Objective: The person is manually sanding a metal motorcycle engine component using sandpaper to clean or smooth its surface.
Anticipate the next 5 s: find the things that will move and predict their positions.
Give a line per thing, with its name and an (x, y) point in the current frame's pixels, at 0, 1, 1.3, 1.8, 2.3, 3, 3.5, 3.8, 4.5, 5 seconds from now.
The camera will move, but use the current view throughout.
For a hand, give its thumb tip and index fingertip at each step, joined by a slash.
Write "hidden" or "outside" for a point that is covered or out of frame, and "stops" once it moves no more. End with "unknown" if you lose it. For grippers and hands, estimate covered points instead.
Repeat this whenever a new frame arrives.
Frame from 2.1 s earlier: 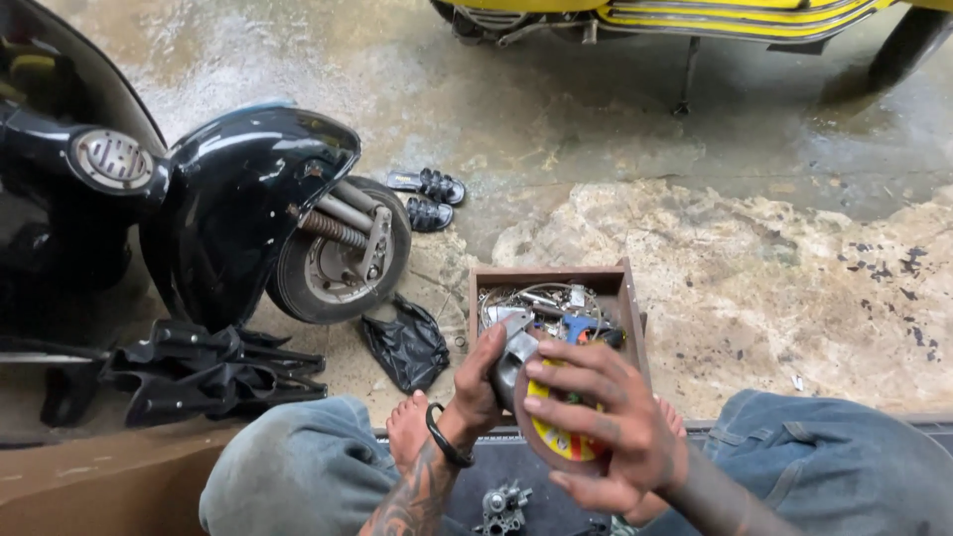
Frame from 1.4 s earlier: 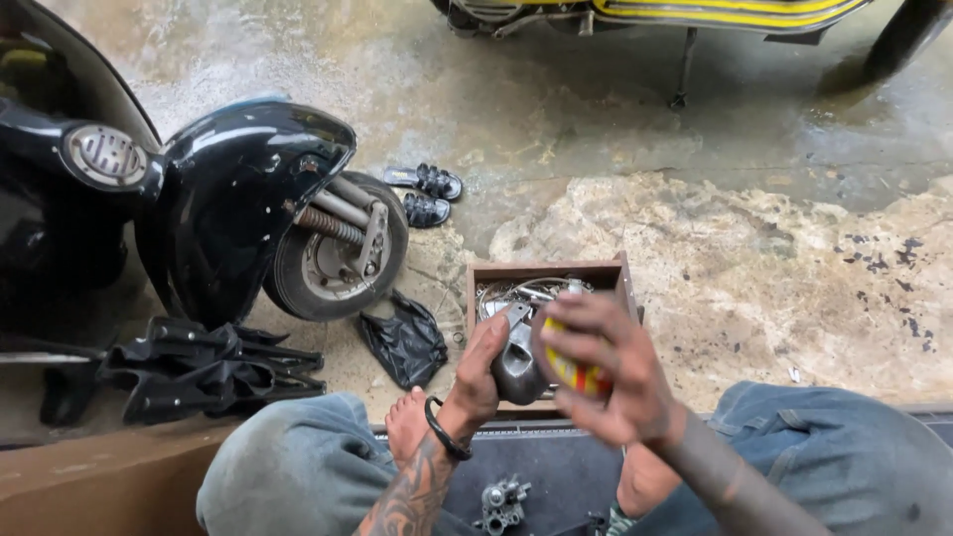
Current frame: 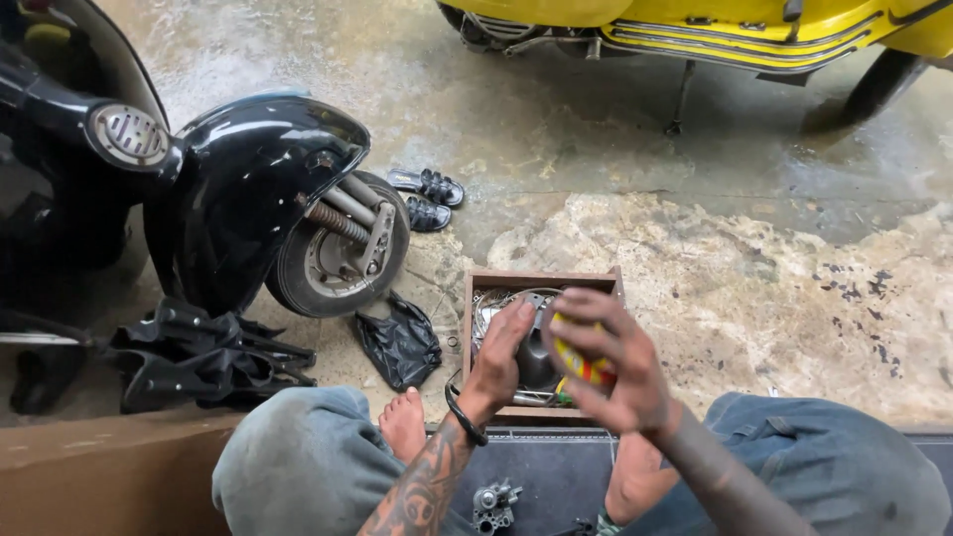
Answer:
rounded grey metal engine part: (533, 345) (530, 344) (531, 345) (527, 344) (515, 342) (529, 345) (533, 342) (535, 341) (525, 368) (505, 330)
brown abrasive disc with yellow and red label: (581, 348) (581, 336) (583, 333) (576, 356) (568, 369) (587, 334) (585, 343) (585, 333) (612, 291) (610, 281)
left hand: (519, 302)/(544, 317) (518, 306)/(524, 290) (521, 301)/(540, 329) (513, 307)/(540, 319) (505, 312)/(533, 314) (519, 315)/(543, 302) (529, 311)/(567, 311) (535, 312)/(568, 314) (500, 359)/(529, 356) (471, 307)/(498, 295)
right hand: (564, 387)/(553, 329) (565, 364)/(559, 320) (565, 359)/(559, 314) (566, 401)/(544, 341) (554, 420)/(532, 355) (575, 366)/(563, 316) (575, 385)/(556, 326) (573, 369)/(559, 314) (652, 265)/(616, 264) (647, 259)/(620, 256)

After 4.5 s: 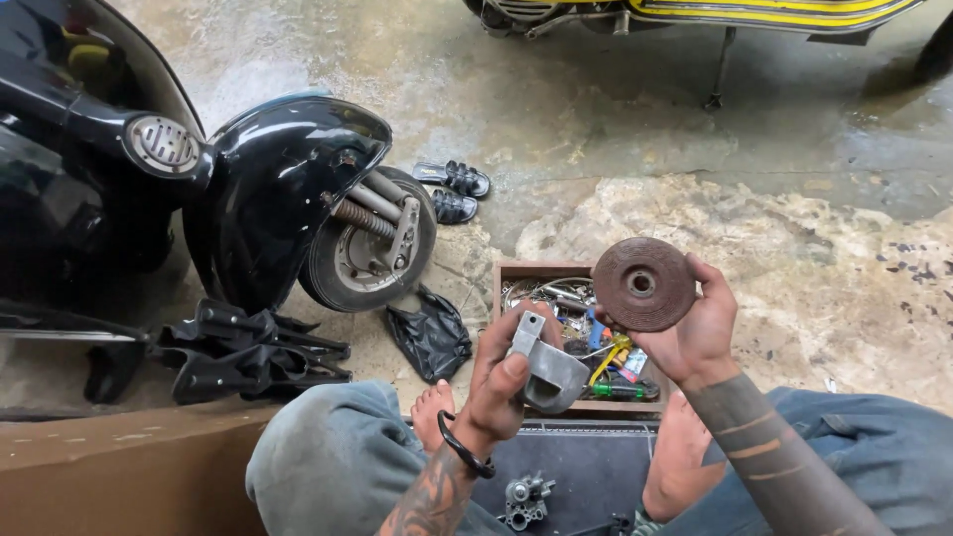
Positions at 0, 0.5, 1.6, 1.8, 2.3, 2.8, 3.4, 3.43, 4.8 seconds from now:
rounded grey metal engine part: (548, 369) (528, 329) (520, 324) (526, 322) (538, 318) (556, 305) (544, 323) (546, 322) (541, 335)
brown abrasive disc with yellow and red label: (643, 284) (642, 273) (727, 306) (735, 329) (773, 229) (627, 303) (582, 356) (594, 340) (574, 369)
left hand: (521, 361)/(554, 356) (493, 306)/(521, 292) (494, 302)/(511, 277) (497, 296)/(513, 280) (508, 288)/(524, 279) (531, 273)/(550, 263) (529, 283)/(554, 304) (532, 285)/(558, 301) (534, 300)/(579, 309)
right hand: (687, 255)/(647, 256) (683, 249)/(653, 246) (694, 325)/(712, 296) (708, 309)/(722, 286) (762, 231)/(780, 231) (621, 332)/(597, 272) (565, 395)/(558, 334) (568, 384)/(564, 322) (557, 412)/(551, 348)

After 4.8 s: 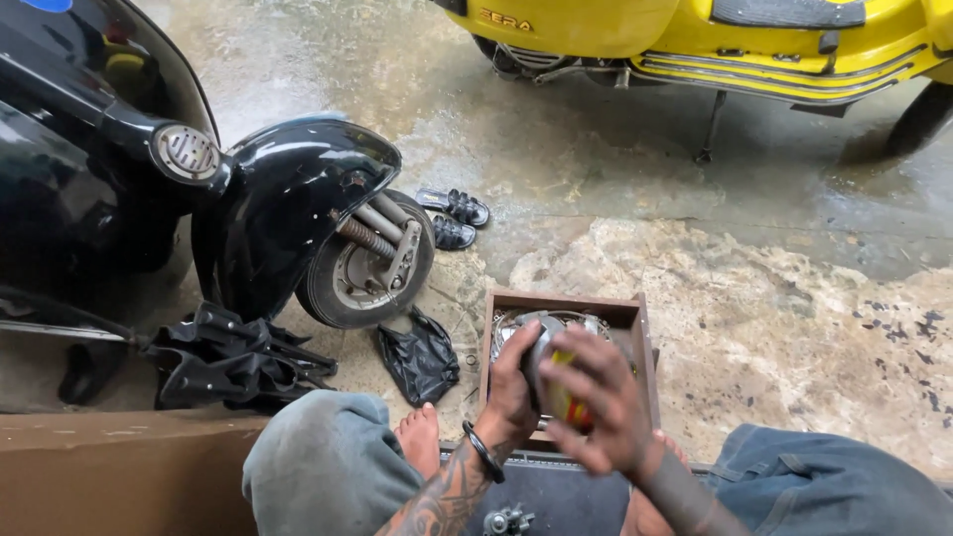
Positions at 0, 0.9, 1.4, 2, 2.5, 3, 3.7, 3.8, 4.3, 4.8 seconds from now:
brown abrasive disc with yellow and red label: (567, 387) (580, 358) (568, 386) (585, 371) (571, 394) (570, 393) (586, 367) (592, 359) (589, 365) (582, 384)
left hand: (532, 320)/(574, 331) (539, 325)/(547, 338) (537, 326)/(548, 352) (543, 330)/(551, 340) (536, 325)/(535, 346) (539, 327)/(551, 350) (542, 326)/(549, 339) (545, 330)/(552, 339) (538, 332)/(559, 336) (563, 317)/(576, 321)
right hand: (549, 428)/(547, 365) (564, 387)/(562, 329) (551, 431)/(547, 367) (567, 394)/(564, 339) (554, 432)/(550, 365) (552, 430)/(548, 365) (567, 384)/(562, 332) (572, 376)/(572, 319) (571, 386)/(564, 330) (558, 421)/(552, 349)

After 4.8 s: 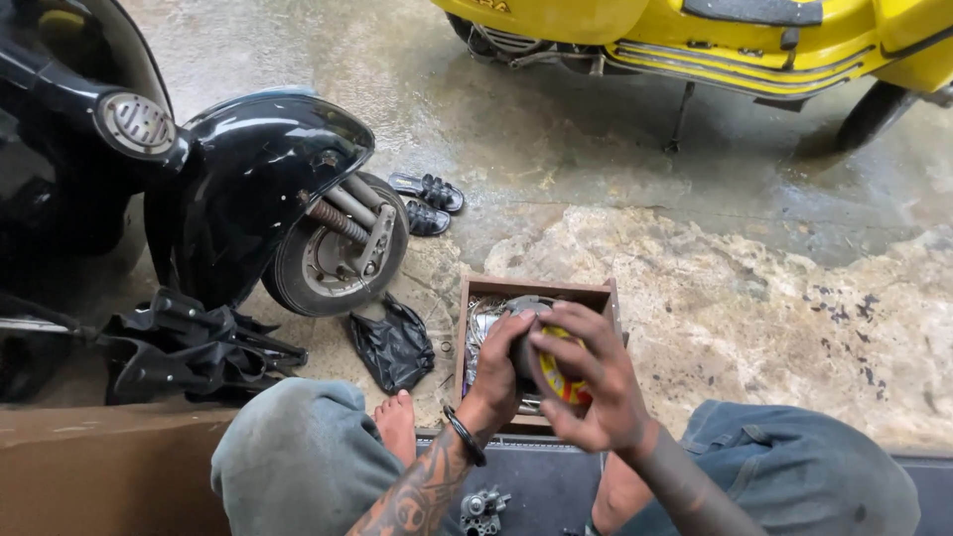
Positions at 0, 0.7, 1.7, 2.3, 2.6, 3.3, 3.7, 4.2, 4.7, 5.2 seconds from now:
rounded grey metal engine part: (524, 345) (533, 344) (534, 360) (529, 359) (530, 355) (542, 352) (528, 350) (531, 352) (537, 330) (486, 309)
brown abrasive disc with yellow and red label: (561, 369) (582, 349) (580, 386) (571, 387) (573, 387) (580, 356) (563, 378) (563, 367) (598, 332) (638, 213)
left hand: (542, 304)/(554, 308) (531, 314)/(536, 331) (535, 331)/(541, 341) (530, 332)/(534, 346) (535, 328)/(542, 340) (540, 325)/(528, 314) (529, 314)/(536, 328) (530, 321)/(551, 318) (533, 294)/(544, 298) (469, 280)/(477, 277)
right hand: (539, 406)/(533, 335) (561, 378)/(559, 318) (558, 406)/(560, 345) (553, 413)/(550, 357) (557, 417)/(552, 356) (569, 373)/(563, 323) (549, 406)/(542, 347) (547, 389)/(543, 333) (581, 350)/(572, 292) (647, 253)/(639, 186)

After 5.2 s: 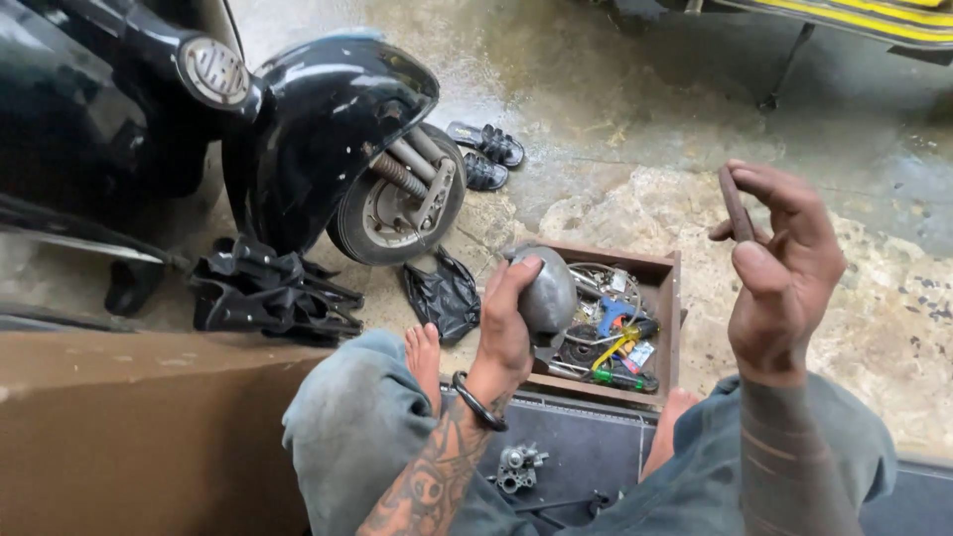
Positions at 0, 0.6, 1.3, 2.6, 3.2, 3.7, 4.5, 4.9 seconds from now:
rounded grey metal engine part: (545, 290) (530, 271) (481, 253) (545, 274) (513, 280) (509, 277) (505, 279) (513, 280)
brown abrasive disc with yellow and red label: (737, 211) (669, 181) (516, 212) (580, 293) (550, 299) (546, 312) (541, 316) (563, 293)
left hand: (531, 261)/(538, 254) (511, 240)/(504, 227) (465, 205)/(482, 215) (548, 226)/(562, 244) (520, 228)/(533, 253) (513, 225)/(525, 247) (512, 227)/(528, 245) (513, 230)/(528, 253)
right hand: (740, 259)/(744, 179) (671, 210)/(675, 147) (508, 232)/(513, 175) (549, 310)/(566, 242) (518, 321)/(529, 248) (514, 331)/(522, 259) (505, 346)/(515, 272) (529, 314)/(542, 241)

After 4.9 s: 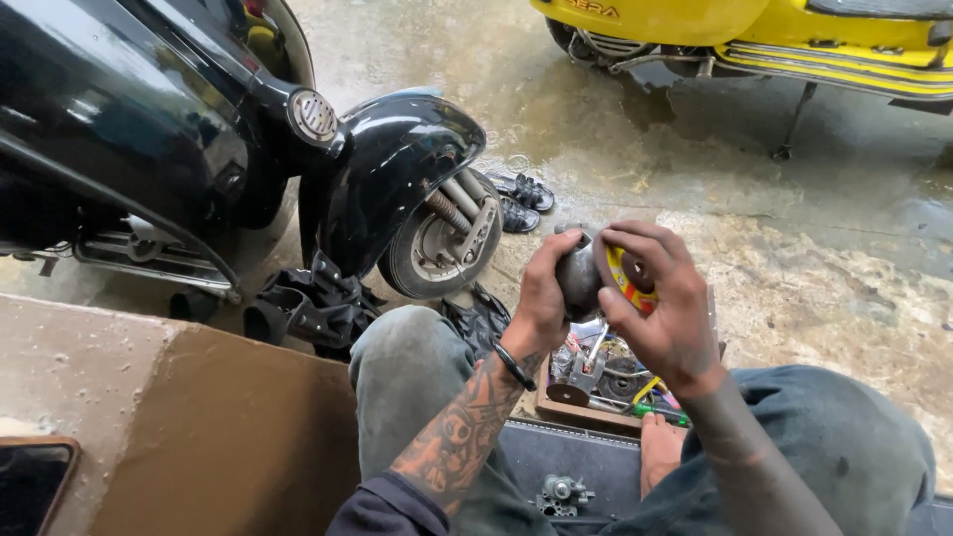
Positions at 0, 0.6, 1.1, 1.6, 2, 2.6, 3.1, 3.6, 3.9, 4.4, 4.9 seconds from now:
brown abrasive disc with yellow and red label: (630, 274) (631, 273) (627, 272) (616, 283) (614, 282) (649, 257) (636, 269) (625, 274) (625, 267) (615, 262) (628, 282)
right hand: (601, 292)/(607, 232) (601, 294)/(608, 234) (596, 290)/(605, 231) (583, 301)/(590, 240) (583, 305)/(592, 244) (618, 268)/(624, 215) (608, 283)/(612, 227) (594, 293)/(595, 232) (593, 289)/(599, 228) (584, 278)/(590, 221) (606, 297)/(609, 250)

